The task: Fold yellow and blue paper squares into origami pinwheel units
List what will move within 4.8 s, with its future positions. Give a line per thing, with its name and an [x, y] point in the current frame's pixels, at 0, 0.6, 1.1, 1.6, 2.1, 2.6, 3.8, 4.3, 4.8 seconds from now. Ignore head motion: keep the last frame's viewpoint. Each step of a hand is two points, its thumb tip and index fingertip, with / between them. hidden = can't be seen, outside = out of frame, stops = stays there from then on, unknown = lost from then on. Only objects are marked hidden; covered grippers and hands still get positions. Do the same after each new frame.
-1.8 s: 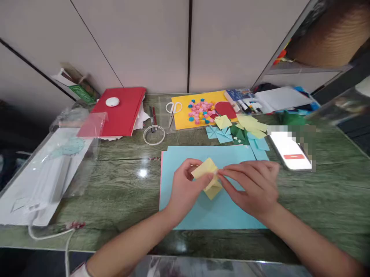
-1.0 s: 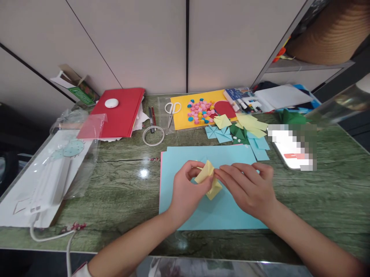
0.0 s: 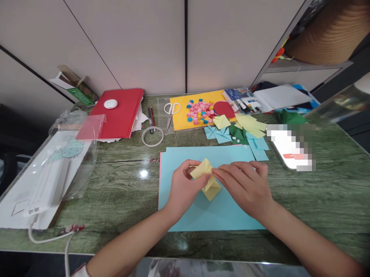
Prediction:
yellow folded origami unit: [202, 171] [203, 170] [205, 171] [206, 172] [205, 171] [209, 173] [202, 167] [199, 165] [200, 162]
left hand: [212, 174]/[207, 167] [213, 172]/[206, 167] [214, 175]/[208, 170] [216, 177]/[208, 172] [214, 173]/[206, 169] [217, 179]/[210, 173] [209, 173]/[205, 167] [206, 170]/[202, 165] [207, 166]/[202, 158]
right hand: [224, 174]/[220, 172] [223, 173]/[223, 171] [223, 174]/[223, 175] [223, 175]/[225, 179] [226, 171]/[227, 175] [247, 137]/[250, 137] [261, 139]/[266, 140] [254, 137]/[257, 136] unknown

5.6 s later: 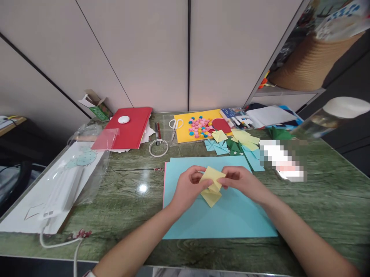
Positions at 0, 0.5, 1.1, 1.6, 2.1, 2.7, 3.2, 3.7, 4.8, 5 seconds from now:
yellow folded origami unit: [213, 178] [229, 151] [218, 157] [212, 164] [214, 165] [221, 162] [219, 163] [224, 162] [219, 165] [221, 162]
yellow and blue origami assembly: [209, 195] [209, 195] [212, 194] [212, 191] [218, 197] [219, 185] [217, 187] [213, 181] [211, 180] [211, 178]
left hand: [215, 179]/[210, 171] [207, 179]/[209, 171] [213, 184]/[213, 182] [214, 182]/[212, 178] [220, 183]/[209, 173] [223, 189]/[222, 179] [222, 188]/[221, 184] [214, 179]/[211, 177] [213, 179]/[213, 174] [212, 178]/[212, 172]
right hand: [222, 176]/[226, 181] [238, 155]/[239, 159] [225, 161]/[226, 166] [221, 169]/[220, 172] [224, 170]/[223, 174] [228, 169]/[228, 174] [227, 169]/[226, 175] [231, 166]/[231, 165] [229, 169]/[229, 171] [230, 167]/[231, 170]

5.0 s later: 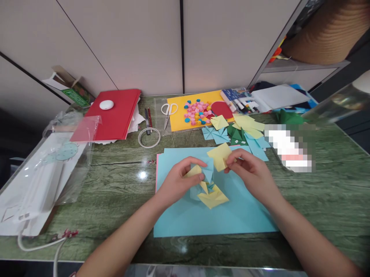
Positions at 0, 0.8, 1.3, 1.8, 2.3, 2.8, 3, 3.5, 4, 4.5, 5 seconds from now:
left hand: [209, 176]/[209, 169] [211, 176]/[210, 172] [210, 176]/[208, 168] [210, 178]/[211, 173] [211, 180]/[212, 170] [209, 180]/[215, 175] [205, 181]/[214, 175] [206, 179]/[214, 178] [209, 181]/[215, 183] [215, 184]/[211, 178] [205, 178]/[206, 173]
right hand: [231, 162]/[233, 165] [229, 164]/[227, 169] [220, 173]/[217, 170] [219, 173]/[218, 175] [220, 172]/[218, 176] [217, 175]/[218, 177] [216, 178]/[219, 179] [216, 177]/[220, 179] [219, 174]/[221, 179] [219, 176]/[220, 178] [228, 168]/[228, 167]

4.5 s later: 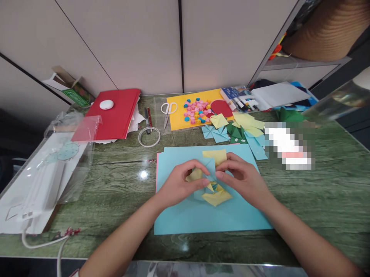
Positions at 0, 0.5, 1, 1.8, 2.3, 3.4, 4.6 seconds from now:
yellow folded origami unit: [215, 158] [219, 155] [217, 164] [216, 165] [217, 165] stops
left hand: [214, 182]/[211, 176] [204, 176]/[205, 171] [205, 178]/[206, 173] [208, 181]/[212, 175] [210, 184]/[215, 175] [208, 182]/[214, 174] [211, 185]/[216, 171]
right hand: [218, 173]/[219, 176] [227, 166]/[227, 165] [226, 168]/[225, 165] [221, 172]/[219, 168] [223, 174]/[219, 170] [222, 173]/[220, 166] [219, 174]/[219, 165]

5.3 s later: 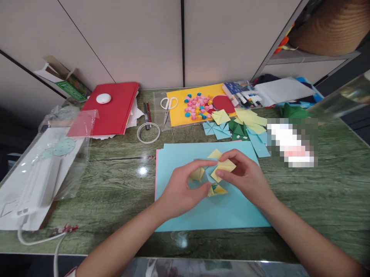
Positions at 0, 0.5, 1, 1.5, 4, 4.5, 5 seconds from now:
yellow folded origami unit: [222, 165] [222, 165] [220, 161] [219, 160] [211, 160] [210, 159] [217, 160]
yellow and blue origami assembly: [210, 181] [210, 182] [210, 181] [209, 179] [202, 179] [202, 179] [207, 183]
left hand: [214, 183]/[221, 165] [215, 183]/[220, 165] [215, 180]/[218, 163] [213, 180]/[218, 163] [208, 176]/[212, 162] [207, 176]/[213, 163] [213, 179]/[214, 163]
right hand: [220, 170]/[225, 163] [219, 171]/[225, 159] [218, 174]/[224, 149] [217, 172]/[224, 143] unknown

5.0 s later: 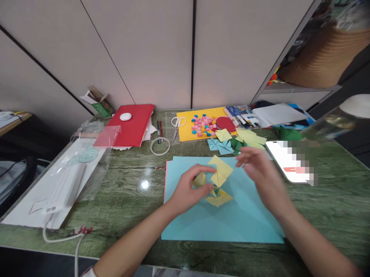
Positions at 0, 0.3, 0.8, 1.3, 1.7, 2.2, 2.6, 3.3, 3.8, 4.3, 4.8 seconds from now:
yellow folded origami unit: [221, 170] [223, 171] [223, 172] [224, 173] [225, 171] [228, 169] [229, 170] [228, 170] [228, 171] stops
left hand: [218, 185]/[219, 172] [220, 189]/[223, 176] [222, 192]/[225, 177] [222, 190]/[224, 176] [222, 186]/[221, 173] [219, 180]/[211, 160] [223, 185]/[219, 176] [223, 185]/[211, 182] [219, 180]/[207, 183] [219, 180]/[213, 183] [219, 181]/[216, 179]
right hand: [245, 166]/[239, 153] [219, 181]/[219, 184] [222, 183]/[220, 184] [222, 179]/[222, 185] [222, 178]/[221, 181] [223, 176]/[222, 178] [224, 178]/[223, 180] [227, 173]/[225, 182] [223, 176]/[227, 186] [224, 177]/[226, 185] [222, 179]/[223, 184]

